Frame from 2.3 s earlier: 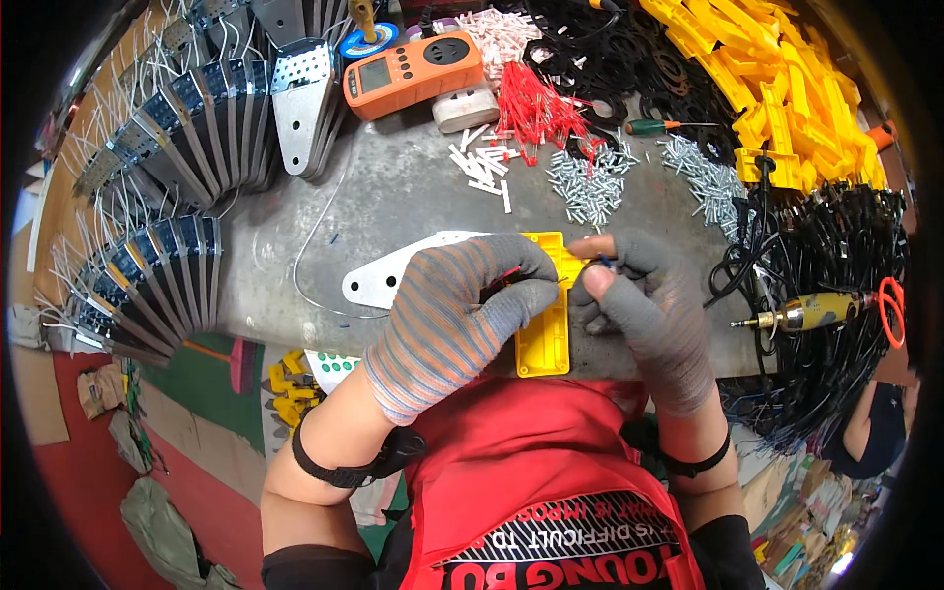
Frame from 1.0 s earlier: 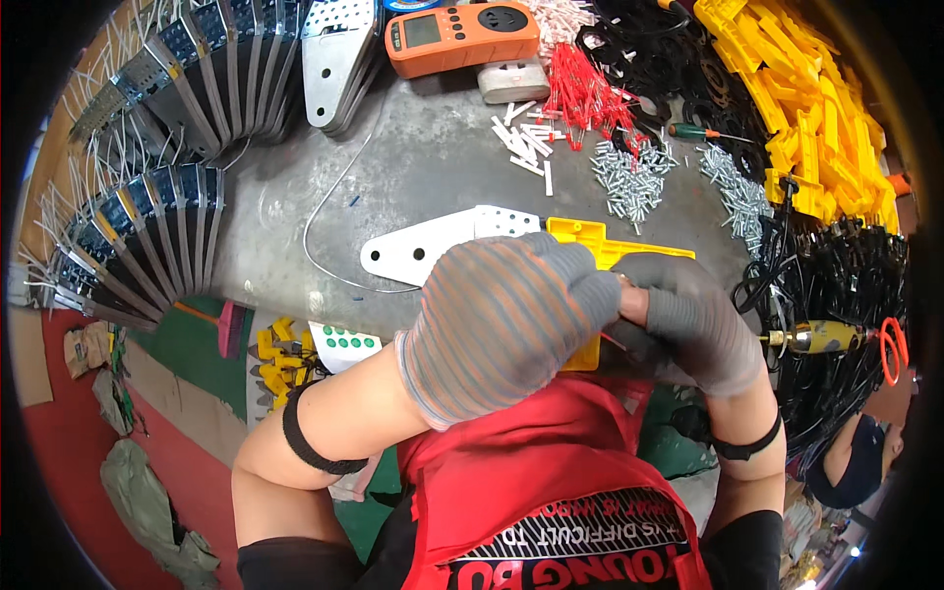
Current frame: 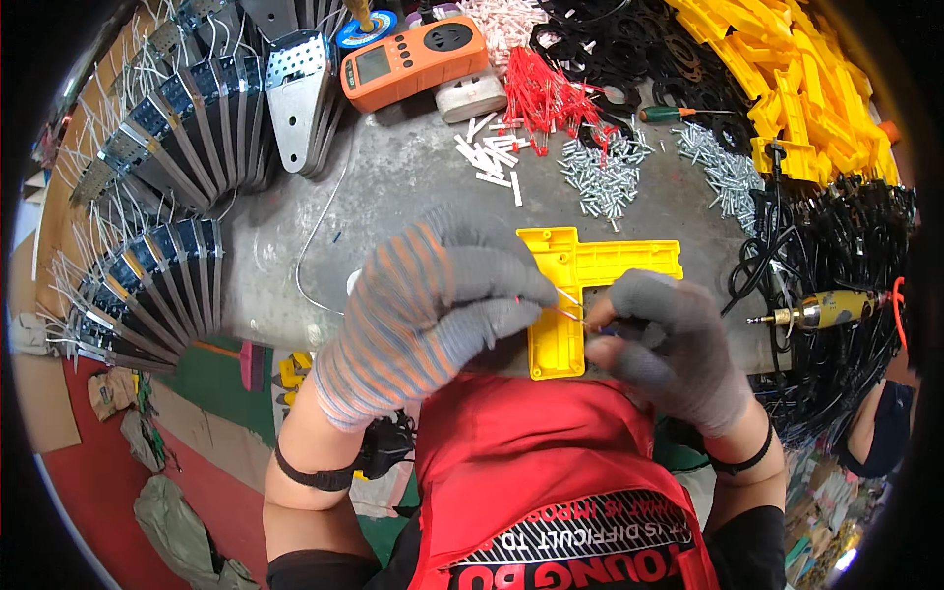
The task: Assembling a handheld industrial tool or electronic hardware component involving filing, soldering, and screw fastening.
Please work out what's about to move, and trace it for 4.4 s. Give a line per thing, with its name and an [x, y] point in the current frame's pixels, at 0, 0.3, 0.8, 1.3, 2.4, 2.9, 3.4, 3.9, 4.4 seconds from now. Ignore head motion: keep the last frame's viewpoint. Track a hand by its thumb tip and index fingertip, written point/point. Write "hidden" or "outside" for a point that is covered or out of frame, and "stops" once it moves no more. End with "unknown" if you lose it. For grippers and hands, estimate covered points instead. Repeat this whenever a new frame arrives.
left hand: [528, 322]/[542, 293] [550, 281]/[543, 258] [546, 264]/[555, 247] [553, 260]/[557, 247] [562, 295]/[554, 281] [566, 292]/[567, 276] [558, 296]/[556, 285] [561, 307]/[562, 296] [557, 310]/[556, 292]
right hand: [606, 335]/[617, 323] [589, 278]/[598, 268] [606, 300]/[609, 278] [606, 270]/[610, 264] [599, 294]/[591, 280] [601, 284]/[603, 285] [593, 298]/[605, 277] [587, 311]/[601, 288] [587, 317]/[597, 302]

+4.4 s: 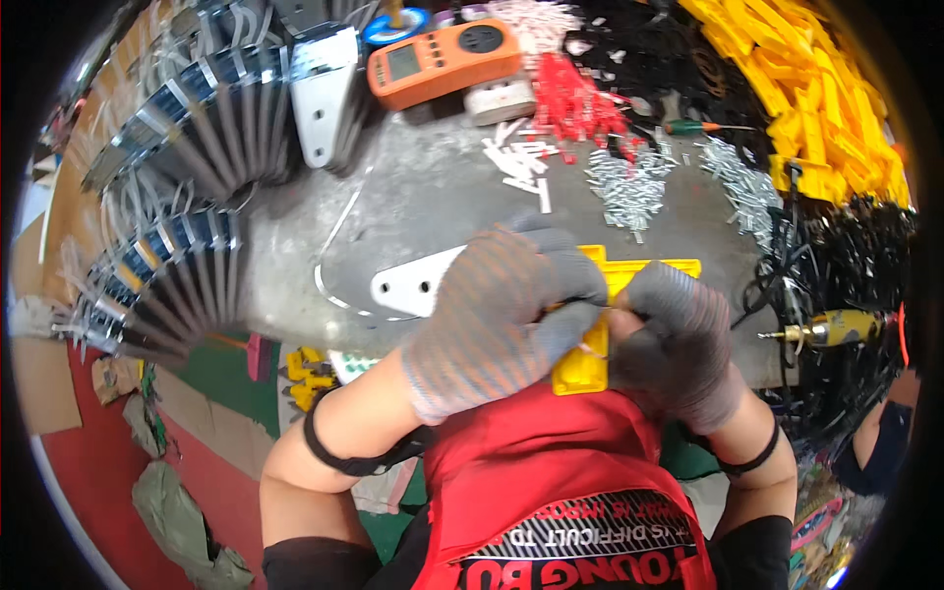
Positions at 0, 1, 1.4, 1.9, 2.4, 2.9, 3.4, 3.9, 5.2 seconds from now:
black power cord: [767, 283] [751, 335] stops
thin solder wire: [320, 260] [337, 250] [540, 243] [345, 249] [352, 249] [351, 250] [347, 258] [356, 263] [312, 246]
black and orange soldering iron: [649, 1] [649, 1] outside [829, 250] [789, 283] [792, 283] [786, 310] [782, 311] outside
left hand: [586, 320]/[586, 303] [390, 370]/[394, 358] [471, 275]/[493, 248] [502, 294]/[555, 278] [508, 292]/[571, 279] [521, 296]/[583, 287] [523, 324]/[576, 318] [540, 339]/[583, 335] [595, 333]/[604, 310]
right hand: [613, 328]/[623, 314] [688, 357]/[720, 335] [615, 25]/outside [845, 192]/[852, 158] [839, 211]/[797, 230] [836, 224]/[799, 233] [841, 237]/[798, 246] [835, 246]/[798, 244] [656, 47]/[635, 31]

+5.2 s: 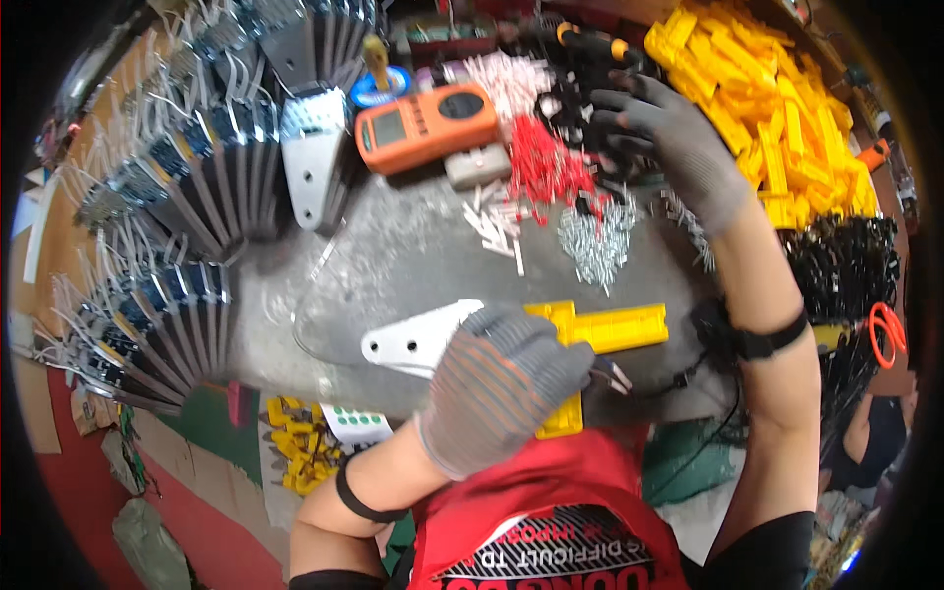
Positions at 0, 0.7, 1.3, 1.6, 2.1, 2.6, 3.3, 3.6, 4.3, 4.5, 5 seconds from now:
black power cord: [699, 361] [724, 336] [725, 329] [726, 337] [725, 336] [732, 337] [733, 310] stops
green-handled screwdriver: [663, 185] [663, 185] [663, 185] [663, 185] [663, 185] [663, 185] [749, 211] [733, 353] hidden hidden hidden
left hand: [565, 382]/[571, 361] [553, 395]/[558, 382] [560, 367]/[568, 338] [561, 371]/[562, 355] [555, 377]/[565, 344] [549, 389]/[551, 369] [531, 376]/[540, 370] [538, 365]/[551, 351] [540, 383]/[561, 341] [662, 375]/[706, 342] [684, 407]/[691, 342]
right hand: [617, 106]/[597, 90] [597, 388]/[607, 390] [621, 370]/[626, 374] [602, 366]/[598, 375] [599, 376]/[597, 373] [584, 428]/[591, 409] [712, 228]/[713, 215] [804, 287]/[730, 278] [594, 339]/[581, 373] [543, 360]/[537, 359] [550, 405]/[540, 368]

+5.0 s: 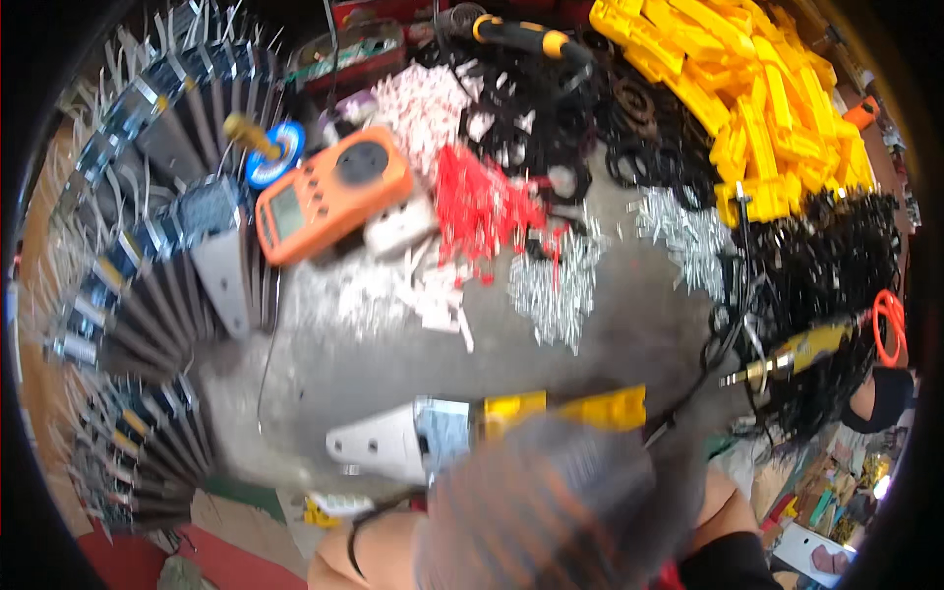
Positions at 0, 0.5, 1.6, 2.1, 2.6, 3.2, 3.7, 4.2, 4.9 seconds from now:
yellow lower housing half: [546, 416] [533, 409] [530, 405] [542, 394] [517, 404] [524, 402] [539, 400] [538, 401] hidden
perforated metal heating plate with wires: [401, 440] [401, 440] [416, 445] [423, 430] [406, 438] stops
black power cord: [723, 336] [725, 378] [670, 426] [708, 376] [662, 411] stops
yellow housing cover: hidden hidden hidden hidden hidden [736, 131] [861, 292] [715, 407] [544, 423]
left hand: [641, 504]/[646, 456] [551, 504]/[571, 455] [555, 461]/[531, 453] [504, 453]/[547, 406] [492, 457]/[505, 407] [518, 452]/[558, 400] [511, 454]/[545, 400] [530, 455]/[553, 403] [520, 526]/[530, 502]
right hand: [512, 486]/[493, 463] [634, 425]/[618, 408] [673, 412]/[671, 394] [655, 386]/[646, 371] [698, 249]/[700, 215] [785, 152]/[789, 147] [864, 296]/[834, 215] [662, 403]/[698, 337] [585, 430]/[566, 389]

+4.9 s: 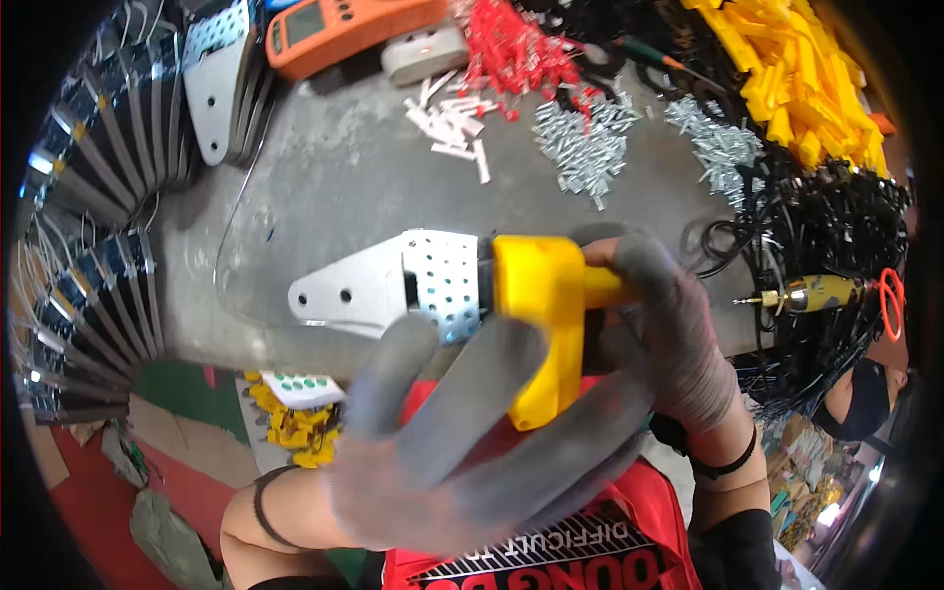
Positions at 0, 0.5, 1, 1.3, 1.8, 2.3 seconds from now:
small silver screws: hidden [597, 143] [627, 146] [616, 153] [619, 151] [549, 244]
left hand: [519, 434]/[540, 397] [531, 417]/[557, 353] [531, 401]/[567, 357] [542, 401]/[568, 365] [540, 401]/[570, 369] [536, 412]/[571, 367]
right hand: [603, 321]/[590, 259] [602, 161]/[603, 123] [623, 155]/[616, 152] [621, 162]/[608, 154] [625, 164]/[611, 158] [537, 274]/[531, 257]

